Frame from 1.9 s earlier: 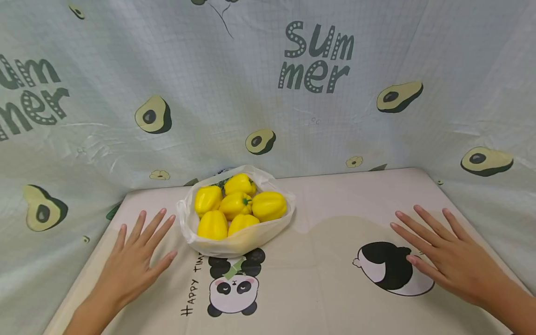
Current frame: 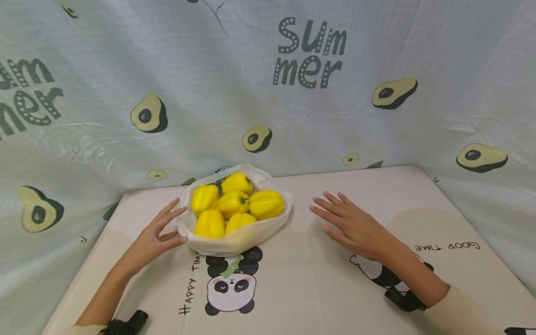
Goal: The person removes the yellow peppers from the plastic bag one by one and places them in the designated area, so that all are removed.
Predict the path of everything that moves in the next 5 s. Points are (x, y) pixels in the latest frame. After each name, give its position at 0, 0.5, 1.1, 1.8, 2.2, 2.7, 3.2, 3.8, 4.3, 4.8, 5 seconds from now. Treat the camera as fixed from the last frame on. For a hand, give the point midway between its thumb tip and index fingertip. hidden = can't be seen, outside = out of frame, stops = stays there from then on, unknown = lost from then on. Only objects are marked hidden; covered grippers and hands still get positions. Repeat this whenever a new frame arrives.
yellow bell pepper: (266, 205) (266, 205) (266, 205) (266, 205) (266, 205) (266, 205) (266, 203) (265, 200) (267, 197) (275, 196) (278, 195)
right hand: (313, 218) (302, 209) (287, 198) (270, 198) (260, 194) (256, 196) (256, 202) (255, 199) (259, 196) (267, 196) (270, 195)

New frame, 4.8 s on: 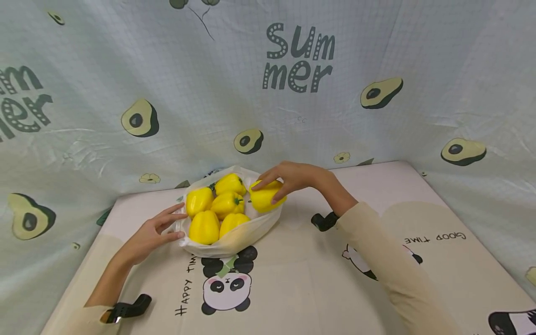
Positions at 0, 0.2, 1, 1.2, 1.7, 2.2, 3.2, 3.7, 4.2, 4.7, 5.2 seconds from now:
yellow bell pepper: (267, 196) (271, 196) (286, 193) (289, 193) (295, 191) (299, 190) (308, 189) stops
right hand: (259, 197) (263, 196) (279, 194) (282, 194) (287, 191) (291, 190) (301, 189) stops

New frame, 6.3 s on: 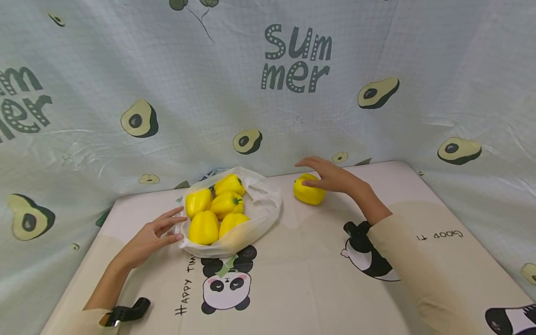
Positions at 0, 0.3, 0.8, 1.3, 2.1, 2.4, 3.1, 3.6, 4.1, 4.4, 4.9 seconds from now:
yellow bell pepper: (229, 185) (229, 185) (229, 185) (229, 185) (229, 185) (229, 185) (230, 185) (232, 185) (230, 180) (241, 183) (253, 184)
right hand: (296, 176) (287, 176) (272, 177) (259, 179) (233, 178) (226, 180) (226, 185) (229, 186) (225, 178) (236, 181) (250, 181)

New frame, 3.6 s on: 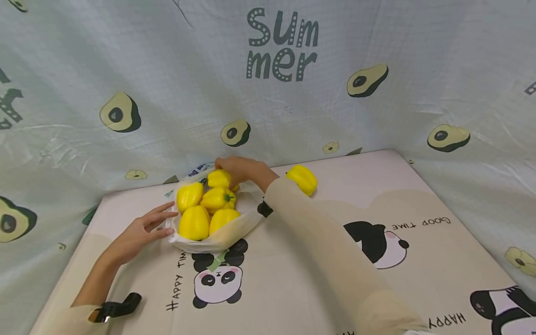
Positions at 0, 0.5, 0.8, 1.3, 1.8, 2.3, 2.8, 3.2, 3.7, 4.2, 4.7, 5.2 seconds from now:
yellow bell pepper: (221, 180) (218, 174) (229, 178) (241, 178) (254, 171) (270, 161) (282, 164) (284, 168) (291, 169) (295, 170) (299, 170) (301, 171)
right hand: (218, 180) (213, 172) (224, 175) (238, 175) (252, 167) (269, 159) (278, 164) (281, 167) (286, 167) (290, 169) (294, 169) (297, 168)

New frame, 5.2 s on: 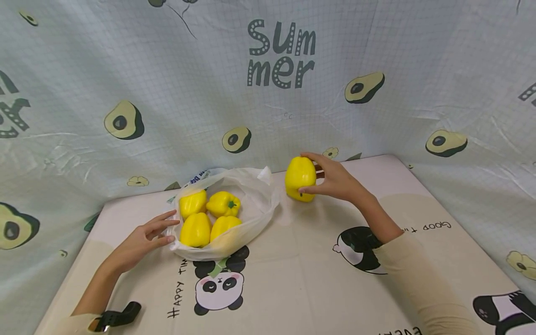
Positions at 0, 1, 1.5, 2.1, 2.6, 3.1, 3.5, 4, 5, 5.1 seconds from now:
yellow bell pepper: (301, 175) (311, 173) (317, 171) (321, 170) (325, 172) (327, 173) (327, 174) (331, 174) (336, 172) (336, 172)
right hand: (297, 172) (306, 172) (312, 170) (317, 168) (321, 169) (322, 170) (324, 171) stops

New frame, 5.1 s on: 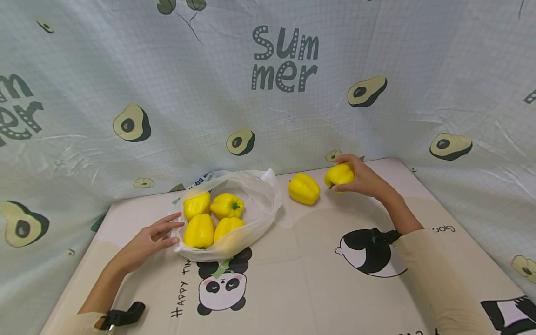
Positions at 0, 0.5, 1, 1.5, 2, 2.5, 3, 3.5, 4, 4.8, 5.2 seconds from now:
yellow bell pepper: (339, 175) (339, 173) (339, 177) (336, 173) (331, 173) (327, 179) (328, 181) (327, 179) (326, 182) (327, 185) (325, 187)
right hand: (330, 175) (333, 173) (333, 176) (330, 173) (326, 172) (323, 177) (322, 179) (322, 179) (319, 182) (320, 184) (318, 187)

